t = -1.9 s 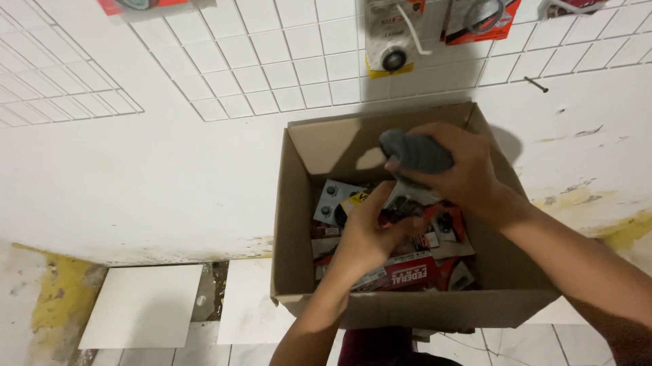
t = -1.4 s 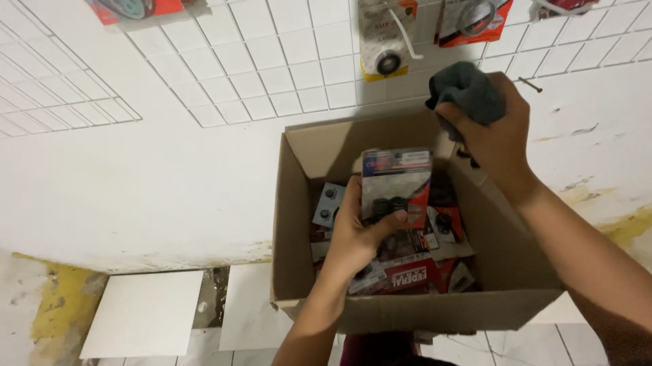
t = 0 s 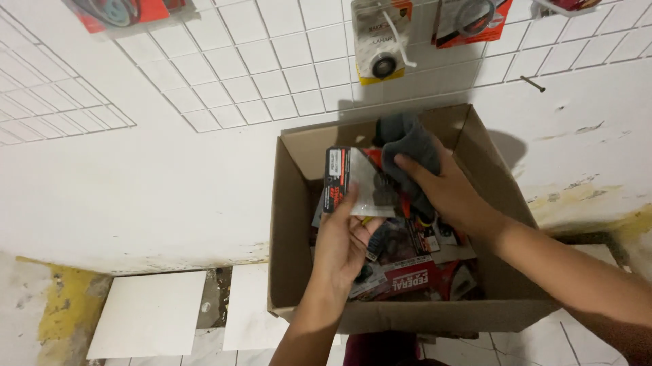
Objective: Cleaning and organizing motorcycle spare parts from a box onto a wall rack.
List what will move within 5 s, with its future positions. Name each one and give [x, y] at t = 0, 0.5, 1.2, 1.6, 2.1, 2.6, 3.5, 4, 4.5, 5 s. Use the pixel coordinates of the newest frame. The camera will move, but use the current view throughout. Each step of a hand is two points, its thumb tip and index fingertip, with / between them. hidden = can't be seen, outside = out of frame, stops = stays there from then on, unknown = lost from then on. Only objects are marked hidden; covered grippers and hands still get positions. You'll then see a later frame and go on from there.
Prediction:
dark gray cleaning cloth: [410, 155] [413, 152] [400, 154] [382, 184] [373, 197] [385, 189] [368, 196] [388, 168] [423, 143] [376, 195]
black and red pack of valve springs: [365, 183] [360, 180] [369, 189] [363, 190] [360, 184] [357, 183] [370, 192] [378, 198] [382, 182] [370, 162]
left hand: [351, 188]/[351, 181] [356, 196]/[339, 175] [357, 187]/[356, 175] [354, 198]/[355, 184] [353, 203]/[356, 191] [338, 195]/[349, 185] [361, 196]/[350, 176] [375, 202]/[376, 181] [358, 191]/[345, 176] [356, 204]/[358, 189]
right hand: [388, 150]/[394, 141] [399, 159]/[404, 144] [386, 167]/[406, 123] [383, 207]/[374, 148] [381, 232]/[360, 170] [393, 229]/[372, 166] [372, 236]/[351, 178] [383, 182]/[381, 146] [403, 136]/[398, 134] [379, 219]/[360, 169]

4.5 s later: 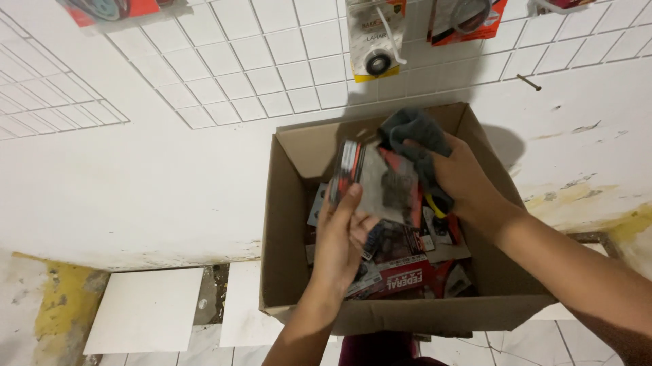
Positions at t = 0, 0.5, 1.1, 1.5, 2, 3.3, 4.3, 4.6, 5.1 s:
dark gray cleaning cloth: [419, 144] [370, 196] [384, 165] [418, 137] [365, 201] [381, 162] [366, 214] [383, 187] [363, 217]
black and red pack of valve springs: [377, 183] [366, 163] [371, 190] [385, 170] [377, 162] [381, 206] [374, 193] [377, 212] [367, 187]
left hand: [353, 192]/[341, 176] [352, 204]/[354, 190] [371, 180]/[365, 169] [356, 157]/[368, 161] [351, 160]/[381, 159] [360, 177]/[370, 189] [357, 171]/[373, 182] [358, 171]/[374, 183] [353, 167]/[372, 178]
right hand: [398, 137]/[394, 135] [373, 221]/[354, 170] [377, 177]/[373, 128] [398, 136]/[408, 143] [376, 216]/[347, 171] [396, 179]/[366, 133] [366, 242]/[334, 217] [377, 209]/[349, 177] [383, 260]/[336, 226]

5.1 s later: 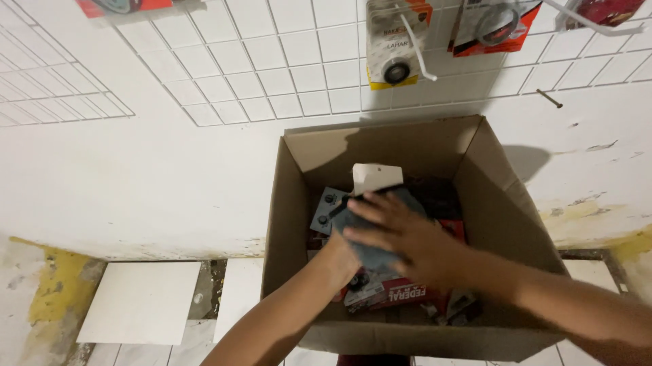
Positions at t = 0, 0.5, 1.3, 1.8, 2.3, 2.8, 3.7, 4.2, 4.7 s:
dark gray cleaning cloth: [375, 226] [396, 192] [403, 176] [400, 212] [380, 222] [405, 179] [394, 194] [430, 175] [395, 199]
black and red pack of valve springs: [379, 193] [385, 206] [391, 208] [385, 205] [387, 195] [391, 211] [374, 196] [395, 194] [382, 193]
left hand: [365, 172]/[385, 185] [365, 171]/[389, 184] [367, 169]/[395, 183] [365, 166]/[396, 180] [365, 163]/[399, 179] [362, 163]/[399, 179] [360, 167]/[383, 176] [382, 168]/[365, 164] [357, 171]/[396, 182]
right hand: [394, 273]/[345, 233] [400, 206]/[372, 169] [403, 192]/[382, 149] [383, 243]/[358, 204] [382, 257]/[349, 221] [407, 191]/[385, 151] [387, 221]/[371, 176] [407, 177]/[412, 170] [400, 214]/[378, 169]

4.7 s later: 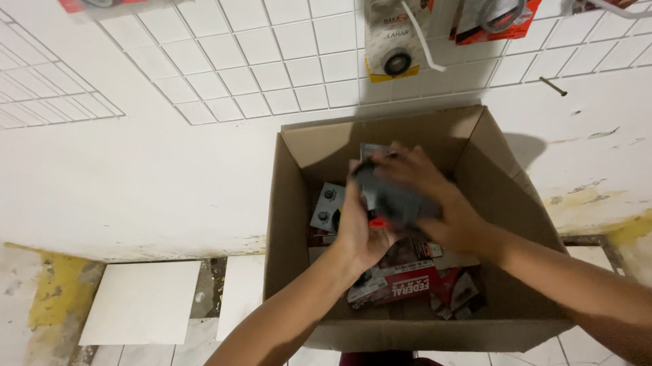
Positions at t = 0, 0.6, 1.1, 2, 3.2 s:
dark gray cleaning cloth: [393, 195] [404, 187] [390, 198] [405, 181] [478, 305]
black and red pack of valve springs: [380, 188] [386, 193] [375, 184] [356, 166] outside
left hand: [354, 168]/[393, 176] [359, 153]/[404, 163] [356, 153]/[402, 161] [330, 143]/[356, 151] outside
right hand: [399, 210]/[375, 164] [420, 192]/[390, 154] [395, 215]/[364, 177] [399, 193]/[397, 157] outside

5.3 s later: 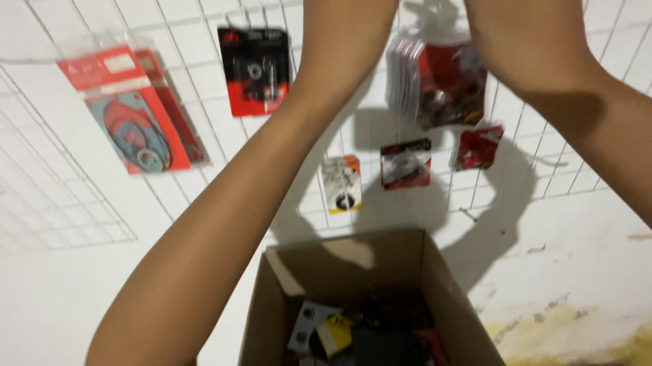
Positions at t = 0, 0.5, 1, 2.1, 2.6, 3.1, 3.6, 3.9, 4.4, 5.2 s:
dark gray cleaning cloth: [383, 347] outside outside outside outside outside outside outside outside outside
light blue card of round seals: [309, 325] [309, 325] [309, 325] [309, 325] outside outside outside outside outside outside
yellow VSUPER belt pack: [334, 334] [334, 334] [334, 334] outside outside stops
left hand: outside/[418, 13] [405, 345]/[405, 297] outside outside outside outside outside outside outside outside
right hand: outside [416, 323]/[417, 314] outside outside outside outside outside outside outside outside

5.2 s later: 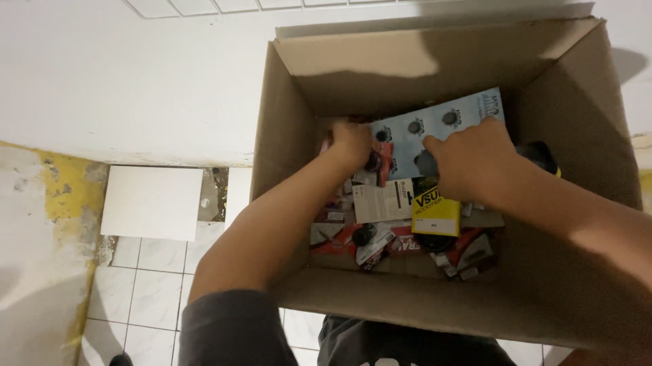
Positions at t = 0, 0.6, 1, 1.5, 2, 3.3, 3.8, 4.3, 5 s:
dark gray cleaning cloth: [484, 163] [485, 168] [482, 166] [487, 151] [479, 136] [418, 54] [463, 8] [448, 23] [461, 9]
black and red pack of valve springs: hidden hidden hidden hidden hidden [402, 84] [417, 81] [424, 94] [433, 94]
light blue card of round seals: [433, 132] [439, 129] [441, 124] [443, 121] [444, 117] [464, 131] stops
yellow VSUPER belt pack: [436, 210] [436, 210] [436, 210] [432, 199] [428, 193] stops
small blue pack with white card back: [383, 200] [384, 195] [382, 179] stops
left hand: [356, 153]/[352, 144] [367, 232]/[377, 221] [470, 254]/[480, 247] [480, 252]/[489, 217] [444, 225]/[450, 212] [411, 105]/[402, 59] [419, 112]/[414, 52] [418, 125]/[419, 53] [428, 118]/[424, 65]
right hand: [452, 166]/[436, 142] [448, 174]/[436, 154] [435, 169]/[429, 148] [439, 150]/[429, 129] [440, 139]/[424, 111] [428, 86]/[407, 40] [447, 13]/outside [436, 48]/outside [451, 37]/outside

